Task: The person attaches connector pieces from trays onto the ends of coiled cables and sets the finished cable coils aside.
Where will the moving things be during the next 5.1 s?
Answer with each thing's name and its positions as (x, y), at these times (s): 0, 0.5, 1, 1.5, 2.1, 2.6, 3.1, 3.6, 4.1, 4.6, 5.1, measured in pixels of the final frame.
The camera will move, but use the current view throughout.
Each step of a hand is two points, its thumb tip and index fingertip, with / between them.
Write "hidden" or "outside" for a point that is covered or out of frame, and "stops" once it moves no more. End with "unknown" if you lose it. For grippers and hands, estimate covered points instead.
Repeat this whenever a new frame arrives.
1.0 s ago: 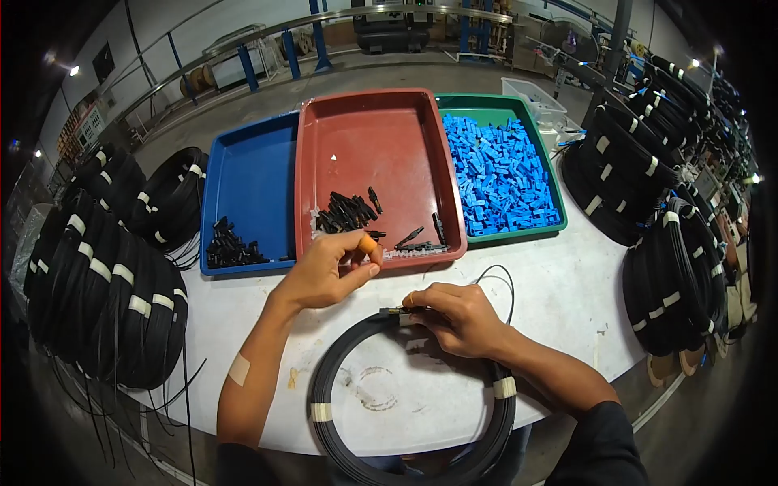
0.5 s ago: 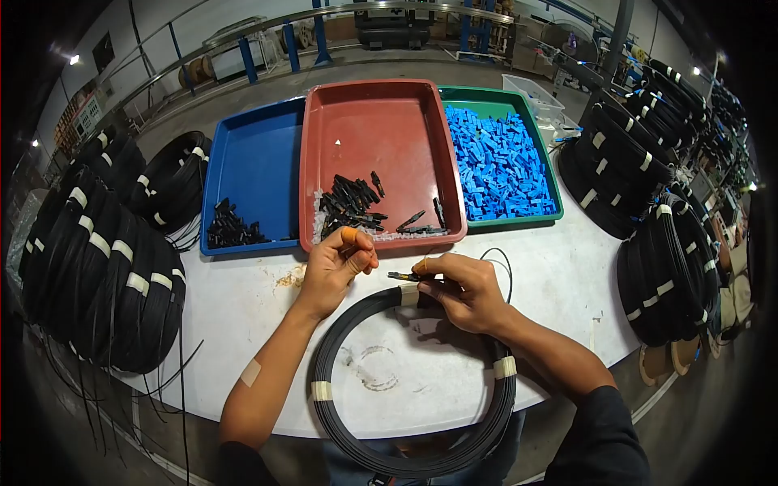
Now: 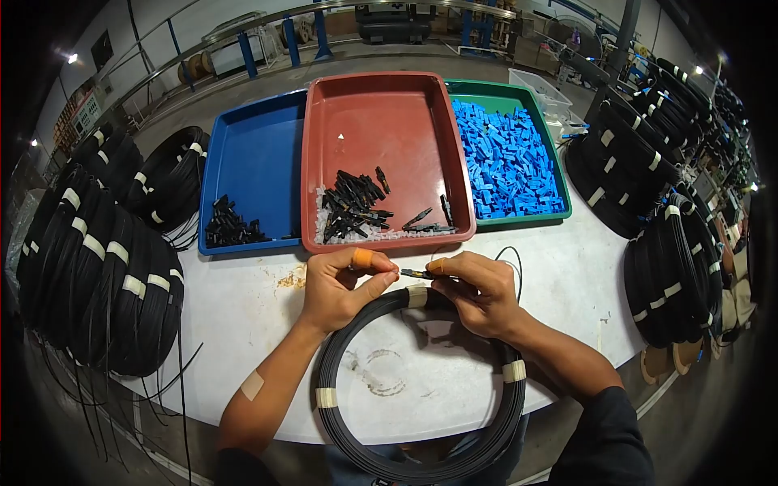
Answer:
black connector on cable end: (415, 273) (417, 275) (418, 283) (419, 299) (415, 308) (414, 304) (415, 309) (415, 308) (415, 308) (407, 310) (410, 313)
left hand: (390, 277)/(388, 271) (390, 283)/(393, 272) (399, 291)/(399, 275) (408, 331)/(410, 267) (405, 337)/(425, 270) (409, 341)/(418, 259) (408, 341)/(418, 256) (409, 341)/(416, 253) (409, 344)/(417, 256) (398, 280)/(399, 239) (503, 200)/(518, 194)
right hand: (437, 284)/(433, 269) (438, 282)/(433, 270) (448, 282)/(435, 273) (435, 293)/(430, 287) (436, 305)/(429, 301) (434, 303)/(428, 299) (435, 307)/(429, 301) (435, 306)/(427, 301) (437, 304)/(427, 298) (429, 311)/(420, 301) (428, 311)/(421, 302)

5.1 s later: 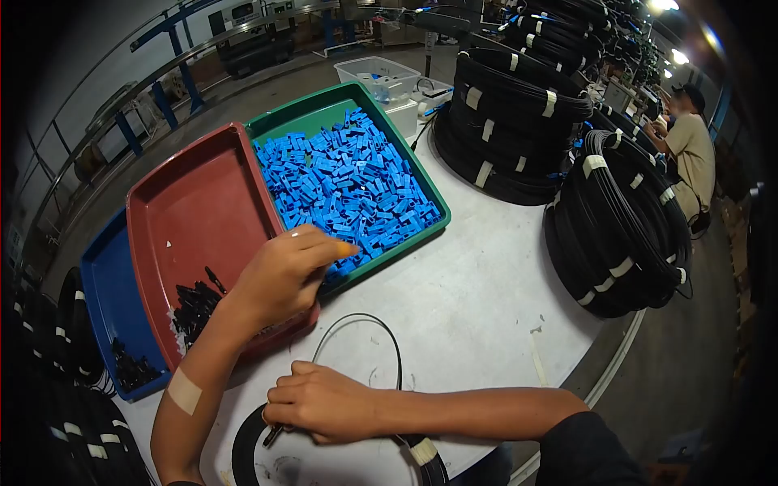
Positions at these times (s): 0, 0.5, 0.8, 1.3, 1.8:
black connector on cable end: (272, 435) (273, 435) (267, 431) (258, 424) (256, 419)
small blue connector housing: hidden hidden (293, 246) (211, 389) (237, 411)
left hand: (329, 265)/(347, 248) (345, 242)/(374, 232) (292, 257)/(295, 240) (217, 396)/(205, 383) (240, 419)/(231, 411)
right hand: (292, 425)/(279, 420) (290, 424)/(277, 420) (299, 423)/(271, 412) (293, 424)/(264, 420) (310, 419)/(260, 415)

